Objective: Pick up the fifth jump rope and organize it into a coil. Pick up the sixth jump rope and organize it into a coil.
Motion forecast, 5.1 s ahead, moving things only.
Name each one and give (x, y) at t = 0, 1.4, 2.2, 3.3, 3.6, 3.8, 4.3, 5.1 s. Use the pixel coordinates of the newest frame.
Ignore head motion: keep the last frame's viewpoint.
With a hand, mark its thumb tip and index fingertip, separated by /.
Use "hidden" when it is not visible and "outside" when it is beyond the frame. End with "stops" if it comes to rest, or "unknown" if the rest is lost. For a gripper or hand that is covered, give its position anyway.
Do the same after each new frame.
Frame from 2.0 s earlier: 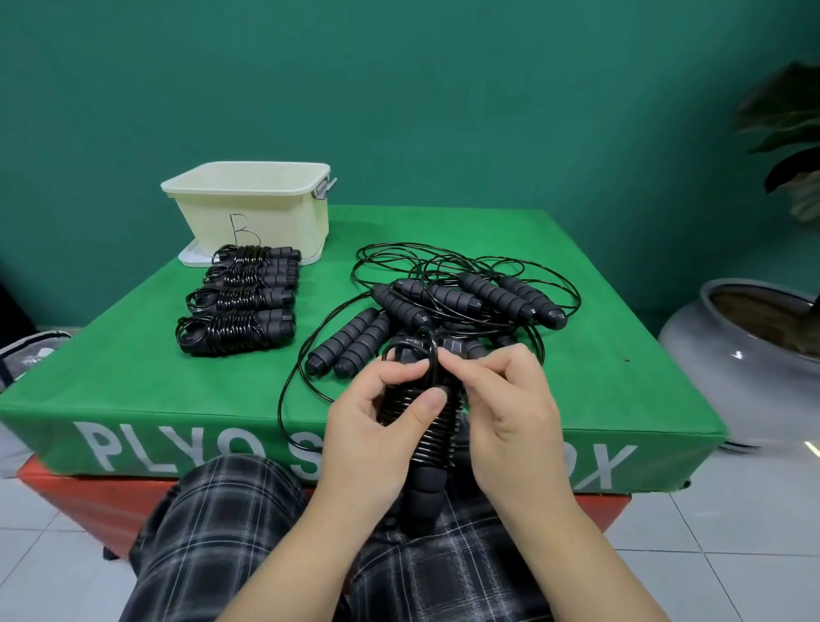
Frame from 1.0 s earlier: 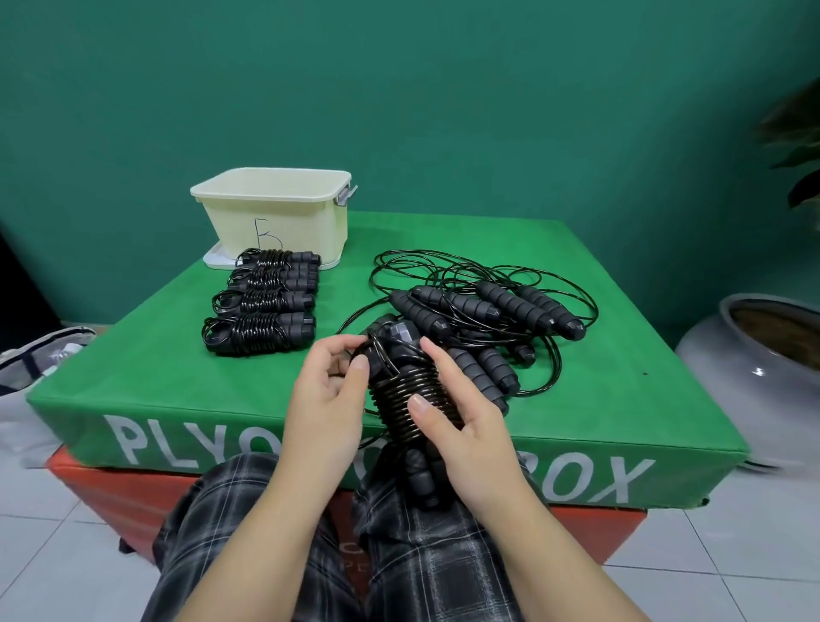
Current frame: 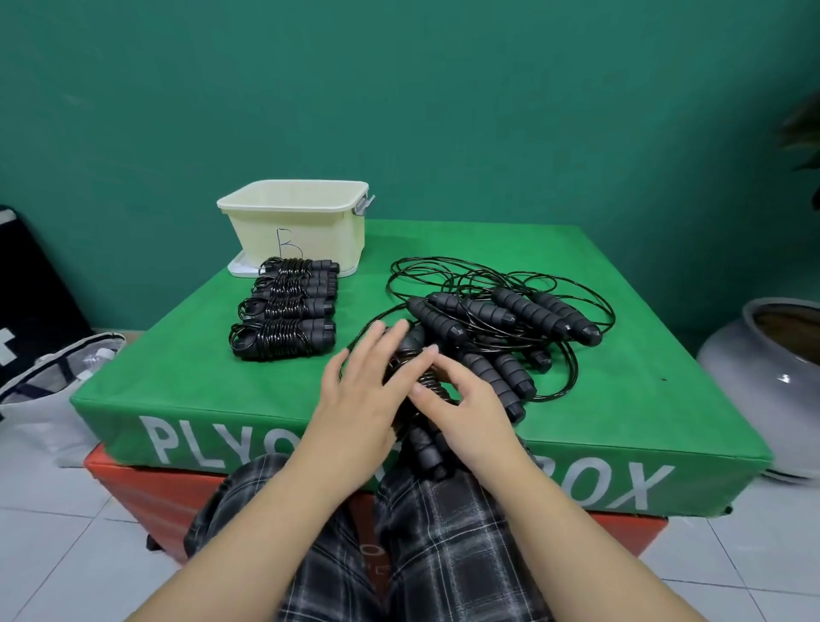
black jump rope with foam handles: (420, 398) (277, 353) stops
black jump rope with foam handles: (547, 315) (547, 315) (529, 304) (533, 281) (519, 288) (494, 299) (467, 355) (557, 331)
left hand: (373, 429)/(428, 345) (268, 371)/(282, 320) (459, 331)/(463, 293) (460, 295)/(487, 223) (468, 284)/(496, 242) (439, 278)/(477, 246) (422, 335)/(463, 318) (301, 184)/(334, 134)
right hand: (407, 386)/(417, 347) (423, 346)/(418, 331) (545, 319)/(539, 308) (532, 312)/(540, 255) (521, 330)/(511, 264) (476, 346)/(491, 287) (412, 395)/(458, 336) (518, 364)/(544, 349)

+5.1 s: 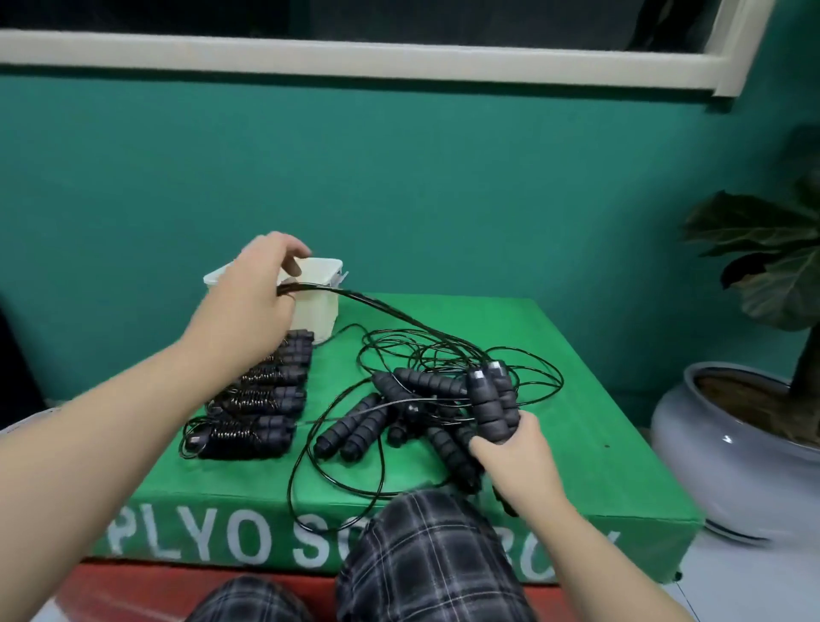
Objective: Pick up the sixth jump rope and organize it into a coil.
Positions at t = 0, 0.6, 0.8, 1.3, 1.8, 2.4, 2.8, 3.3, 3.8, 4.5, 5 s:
black jump rope with foam handles: (495, 410) (572, 381) (566, 386) (586, 386) (590, 393) (559, 377) (503, 372) (412, 411) (408, 440) (383, 469) (360, 489)
left hand: (279, 289)/(308, 250) (334, 280)/(341, 317) (407, 351)/(401, 379) (468, 400)/(466, 366) (463, 342)/(459, 353) (381, 229)/(385, 243) (360, 273)/(358, 262) (407, 345)/(412, 323) (391, 408)/(403, 372) (400, 410)/(365, 418) (353, 426)/(334, 437)
right hand: (469, 438)/(492, 423) (536, 395)/(558, 395) (536, 403)/(558, 403) (561, 403)/(581, 397) (564, 410)/(584, 404) (533, 395)/(552, 389) (475, 389)/(495, 376) (385, 440)/(412, 416) (373, 486)/(414, 434) (371, 516)/(386, 466) (375, 514)/(380, 492)

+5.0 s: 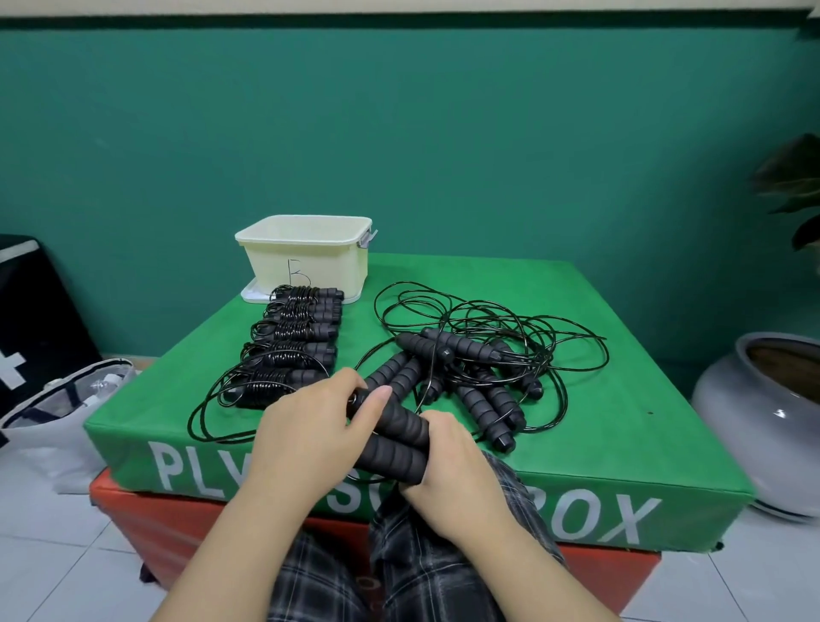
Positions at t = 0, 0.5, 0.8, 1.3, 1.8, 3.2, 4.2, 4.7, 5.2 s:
black jump rope with foam handles: (395, 440) (441, 399) (474, 389) (466, 400) (426, 421) (372, 467) (378, 393) (365, 413) (370, 410)
left hand: (388, 378)/(368, 389) (344, 361)/(365, 380) (407, 416)/(423, 395) (421, 452)/(431, 419) (325, 424)/(323, 435) (309, 365)/(334, 401) (375, 439)/(387, 451) (382, 440)/(391, 453) (389, 457)/(390, 467)
right hand: (407, 467)/(412, 446) (411, 433)/(436, 406) (429, 405)/(438, 409) (426, 427)/(434, 421) (408, 455)/(425, 413) (389, 494)/(384, 446) (390, 418)/(411, 380) (382, 438)/(394, 396) (405, 434)/(406, 414)

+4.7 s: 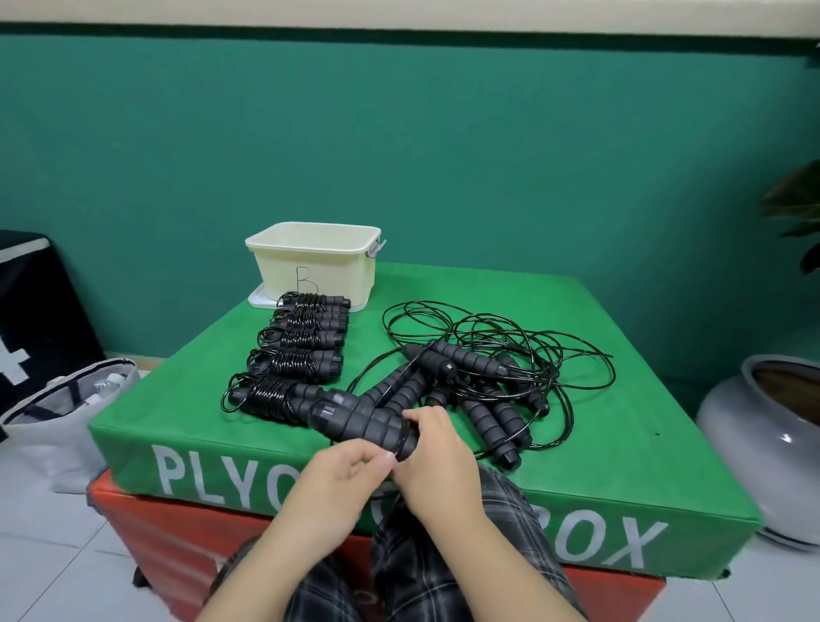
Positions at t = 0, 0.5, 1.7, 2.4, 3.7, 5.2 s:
black jump rope with foam handles: (372, 426) (376, 422) (361, 421) (370, 426) (367, 432) (356, 436)
left hand: (388, 454)/(397, 468) (395, 471)/(396, 482) (357, 461)/(347, 505) (352, 467)/(354, 461) (361, 480)/(378, 463) (358, 476)/(370, 466)
right hand: (387, 451)/(400, 409) (411, 448)/(413, 428) (374, 444)/(385, 412) (366, 462)/(392, 409) (369, 475)/(397, 403) (353, 486)/(390, 404)

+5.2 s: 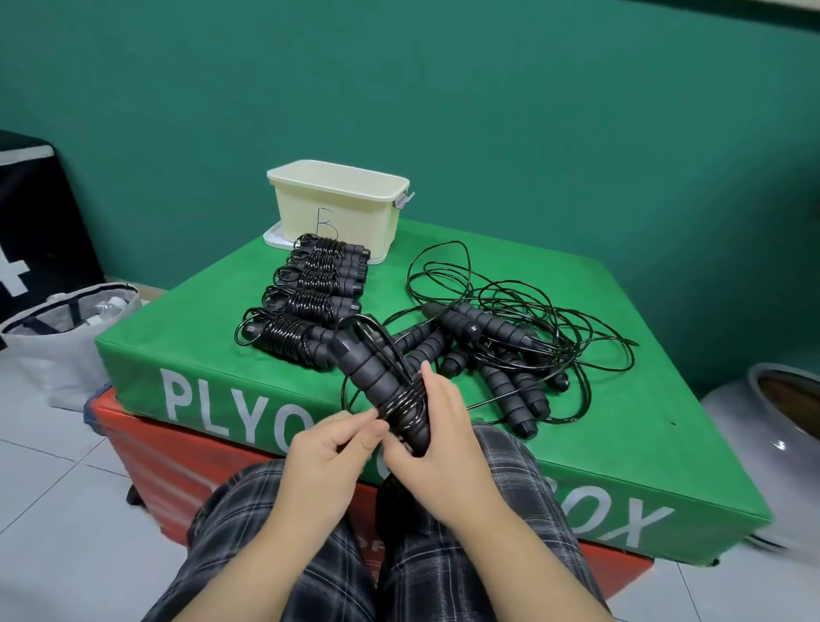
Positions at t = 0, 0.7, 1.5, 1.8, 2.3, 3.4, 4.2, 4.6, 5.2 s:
left hand: (382, 422)/(399, 412) (369, 417)/(380, 407) (369, 405)/(368, 446) (378, 419)/(367, 465) (378, 415)/(399, 446) (366, 408)/(379, 408) (371, 411)/(360, 464) (379, 417)/(369, 462) (377, 416)/(390, 413)
right hand: (377, 432)/(419, 355) (387, 410)/(423, 358) (401, 403)/(408, 366) (422, 396)/(409, 366) (390, 426)/(418, 357) (387, 416)/(409, 371) (412, 403)/(395, 380) (375, 444)/(397, 362) (385, 415)/(411, 365)

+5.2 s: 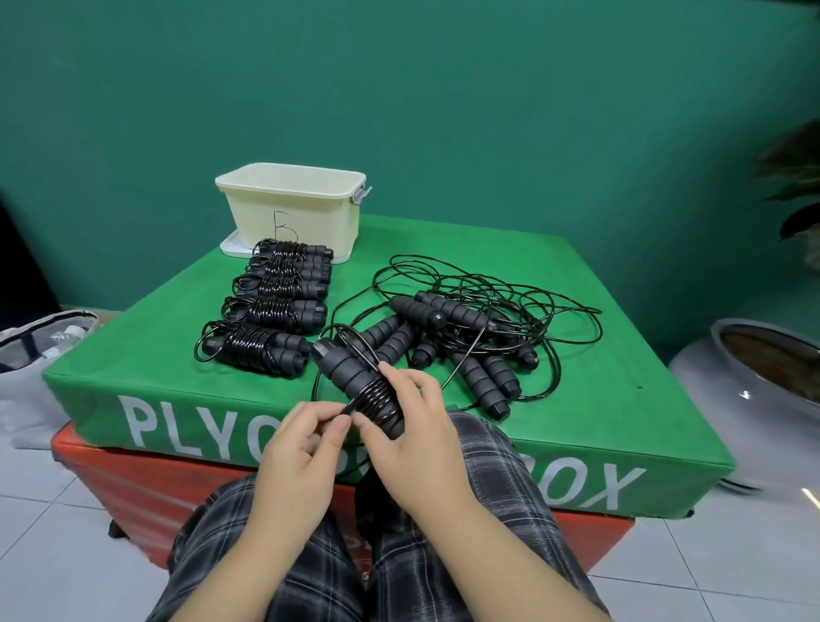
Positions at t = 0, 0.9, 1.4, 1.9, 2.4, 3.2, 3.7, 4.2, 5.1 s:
black jump rope with foam handles: (364, 385) (336, 395) (348, 395) (358, 389) (342, 394) (360, 386) (355, 390) (349, 405) (364, 383)
left hand: (344, 417)/(355, 413) (332, 412)/(324, 465) (357, 421)/(358, 453) (338, 410)/(332, 409) (331, 415)/(342, 446) (337, 419)/(351, 406) (338, 409)/(348, 401) (324, 411)/(342, 435) (335, 418)/(345, 393)
right hand: (350, 415)/(375, 362) (374, 400)/(357, 381) (344, 435)/(374, 352) (358, 411)/(368, 376) (371, 408)/(348, 380) (353, 420)/(376, 349) (354, 425)/(367, 362) (371, 406)/(362, 376) (351, 427)/(372, 352)

